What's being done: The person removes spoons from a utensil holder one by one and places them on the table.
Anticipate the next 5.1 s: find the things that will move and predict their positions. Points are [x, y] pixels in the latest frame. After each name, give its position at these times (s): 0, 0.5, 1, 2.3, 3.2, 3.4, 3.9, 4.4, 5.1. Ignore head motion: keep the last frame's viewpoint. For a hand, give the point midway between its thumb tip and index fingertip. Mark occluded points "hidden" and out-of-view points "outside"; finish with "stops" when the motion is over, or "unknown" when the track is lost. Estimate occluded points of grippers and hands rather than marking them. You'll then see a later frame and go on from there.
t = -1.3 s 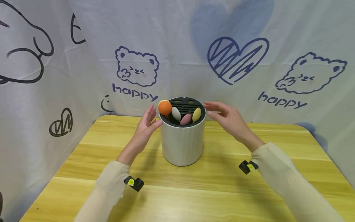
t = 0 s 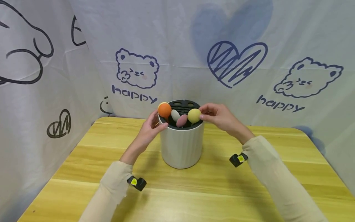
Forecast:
yellow long-handled spoon: [194, 116] [195, 111] [199, 102] [207, 83] [212, 81] [211, 89] [212, 106] [213, 116] [213, 135]
right hand: [197, 115] [196, 111] [201, 101] [209, 82] [212, 79] [211, 87] [213, 103] [213, 111] [213, 129]

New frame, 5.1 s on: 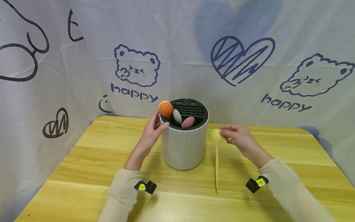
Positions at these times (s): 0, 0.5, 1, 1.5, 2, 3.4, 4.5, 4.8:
yellow long-handled spoon: [217, 135] [216, 139] [215, 144] [212, 149] [211, 154] stops
right hand: [216, 129] [216, 134] [215, 140] [212, 145] [209, 149] [215, 131] [201, 112] [196, 117]

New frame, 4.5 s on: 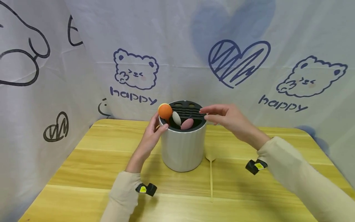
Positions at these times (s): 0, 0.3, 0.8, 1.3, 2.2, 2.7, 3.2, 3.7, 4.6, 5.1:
pink long-handled spoon: [187, 124] [187, 124] [187, 124] [186, 124] [183, 115] [185, 99] [186, 87] [193, 70] [203, 99] [208, 113]
right hand: [200, 114] [195, 119] [187, 122] [187, 122] [183, 113] [185, 98] [187, 84] [194, 68] [203, 95] [206, 107]

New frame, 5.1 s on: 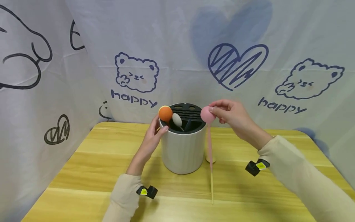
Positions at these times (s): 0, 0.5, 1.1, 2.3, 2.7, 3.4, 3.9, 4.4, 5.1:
pink long-handled spoon: [208, 115] [214, 126] [217, 136] [224, 152] [223, 154] [221, 159] stops
right hand: [206, 109] [212, 121] [215, 131] [222, 147] [222, 150] [220, 153] [220, 154] [221, 153] [227, 128]

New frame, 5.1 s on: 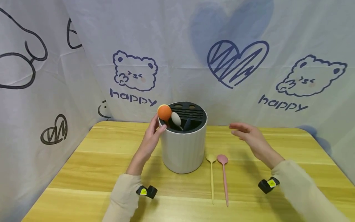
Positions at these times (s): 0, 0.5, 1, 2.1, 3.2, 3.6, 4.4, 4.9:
dark blue long-handled spoon: [187, 125] [187, 125] [187, 125] [187, 125] [187, 118] [187, 113] [194, 91] [202, 81]
right hand: [227, 127] [216, 113] [205, 107] [188, 118] [190, 114] [189, 110] [196, 89] [202, 77]

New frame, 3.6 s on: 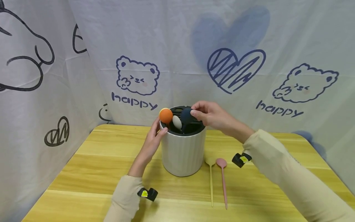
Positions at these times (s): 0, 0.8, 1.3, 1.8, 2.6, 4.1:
dark blue long-handled spoon: [187, 116] [195, 95] [203, 86] [202, 96] [208, 120] [229, 147]
right hand: [190, 113] [197, 93] [204, 82] [202, 92] [206, 115] [225, 139]

